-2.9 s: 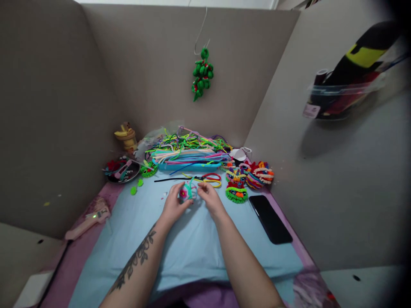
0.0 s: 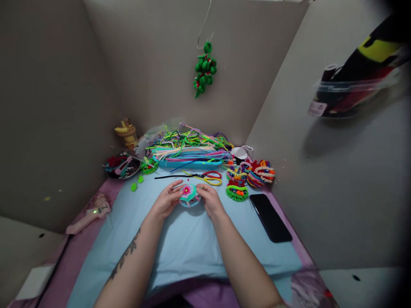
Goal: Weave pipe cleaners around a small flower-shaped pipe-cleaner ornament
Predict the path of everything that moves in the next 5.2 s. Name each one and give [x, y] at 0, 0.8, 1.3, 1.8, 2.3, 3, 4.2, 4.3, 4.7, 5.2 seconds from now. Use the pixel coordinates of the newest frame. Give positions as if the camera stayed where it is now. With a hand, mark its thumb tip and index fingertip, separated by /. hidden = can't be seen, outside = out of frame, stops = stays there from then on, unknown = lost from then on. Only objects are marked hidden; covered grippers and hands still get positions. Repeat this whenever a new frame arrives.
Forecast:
pink and teal pipe-cleaner flower ornament: [188, 194] [190, 180] [192, 181] [193, 181] [191, 182] [188, 186] [189, 186] [190, 185] [192, 186] [193, 188]
left hand: [184, 193]/[183, 182] [193, 197]/[190, 190] [190, 197]/[193, 192] [187, 195]/[190, 189] [189, 192]/[188, 184] [189, 191]/[187, 186] [190, 192]/[191, 186] [189, 191]/[190, 186] [187, 189]/[191, 185] [190, 191]/[194, 188]

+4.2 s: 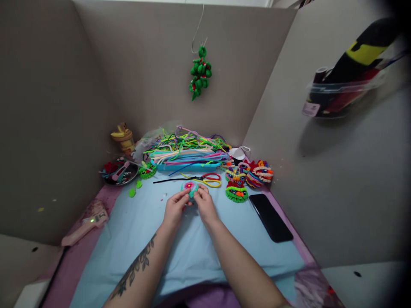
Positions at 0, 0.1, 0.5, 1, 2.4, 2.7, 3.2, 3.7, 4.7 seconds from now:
left hand: [191, 196]/[191, 190] [189, 195]/[190, 189] [187, 193]/[191, 189] [191, 195]/[194, 191] [188, 193]/[179, 191] [192, 199]/[186, 192] [183, 192]/[174, 184] [188, 194]/[179, 185] [188, 193]/[181, 186]
right hand: [195, 191]/[191, 193] [193, 192]/[192, 195] [190, 194]/[192, 193] [197, 191]/[201, 197] [193, 193]/[191, 190] [193, 193]/[192, 194] [192, 193]/[192, 193] [196, 192]/[193, 187] [196, 193]/[194, 191]

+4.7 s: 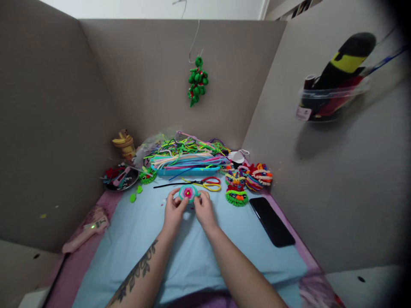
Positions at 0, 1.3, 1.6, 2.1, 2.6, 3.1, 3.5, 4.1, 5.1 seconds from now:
pink and teal pipe-cleaner flower ornament: [188, 193] [183, 196] [183, 195] [179, 192] [174, 190] [179, 193] [174, 196] [175, 184] [186, 183]
teal pipe cleaner: hidden hidden hidden hidden [150, 162] [146, 164] [3, 169] [199, 185] [215, 191]
right hand: [196, 197]/[194, 195] [190, 200]/[191, 202] [191, 199]/[191, 202] [187, 187]/[187, 189] [153, 158]/[152, 157] [144, 160]/[146, 160] [18, 167]/[5, 174] [192, 192]/[186, 191] [192, 193]/[191, 192]

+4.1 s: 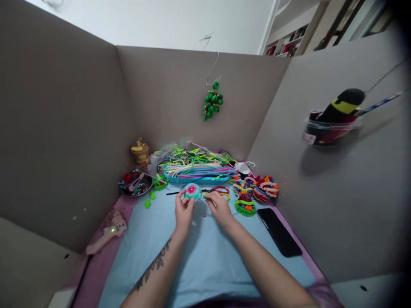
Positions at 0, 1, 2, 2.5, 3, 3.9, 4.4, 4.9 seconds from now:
pink and teal pipe-cleaner flower ornament: [192, 192] [201, 192] stops
teal pipe cleaner: [215, 194] [229, 200] [231, 206] [233, 203] stops
left hand: [194, 198]/[187, 191] [204, 198]/[199, 192] [205, 197]/[202, 195] [207, 200]/[202, 194] [205, 201]/[203, 195] [205, 199]/[199, 192] [204, 200]/[199, 193] [205, 202]/[202, 194]

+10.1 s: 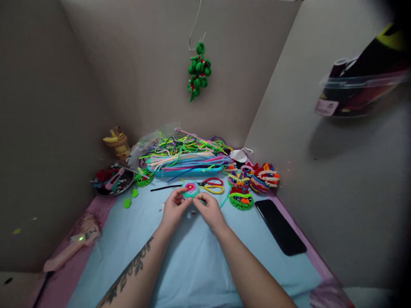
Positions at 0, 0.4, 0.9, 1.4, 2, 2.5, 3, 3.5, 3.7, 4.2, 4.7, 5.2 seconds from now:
pink and teal pipe-cleaner flower ornament: [190, 190] [191, 190] [190, 191] [189, 193] [192, 191] [188, 155] [187, 151] [187, 150] [186, 150] [188, 153] [190, 153] [194, 151]
teal pipe cleaner: [224, 201] [225, 200] [224, 199] [225, 198] [225, 195] [211, 157] [203, 157] [202, 159] [201, 159] [201, 161] stops
left hand: [193, 198]/[187, 190] [192, 198]/[187, 190] [190, 196]/[187, 190] [189, 196]/[186, 192] [184, 194]/[183, 188] [185, 159]/[186, 152] [188, 161]/[192, 153] [192, 164]/[193, 157] [189, 160]/[190, 155] [188, 160]/[190, 158] [189, 160]/[189, 158] [188, 157]/[185, 150]
right hand: [195, 199]/[194, 202] [196, 198]/[195, 202] [195, 198]/[193, 202] [201, 196]/[199, 197] [200, 193]/[199, 198] [197, 160]/[197, 168] [196, 159]/[192, 155] [196, 159]/[193, 159] [196, 159]/[193, 158] [200, 161]/[196, 163] [199, 160]/[199, 162] [201, 157]/[202, 163]

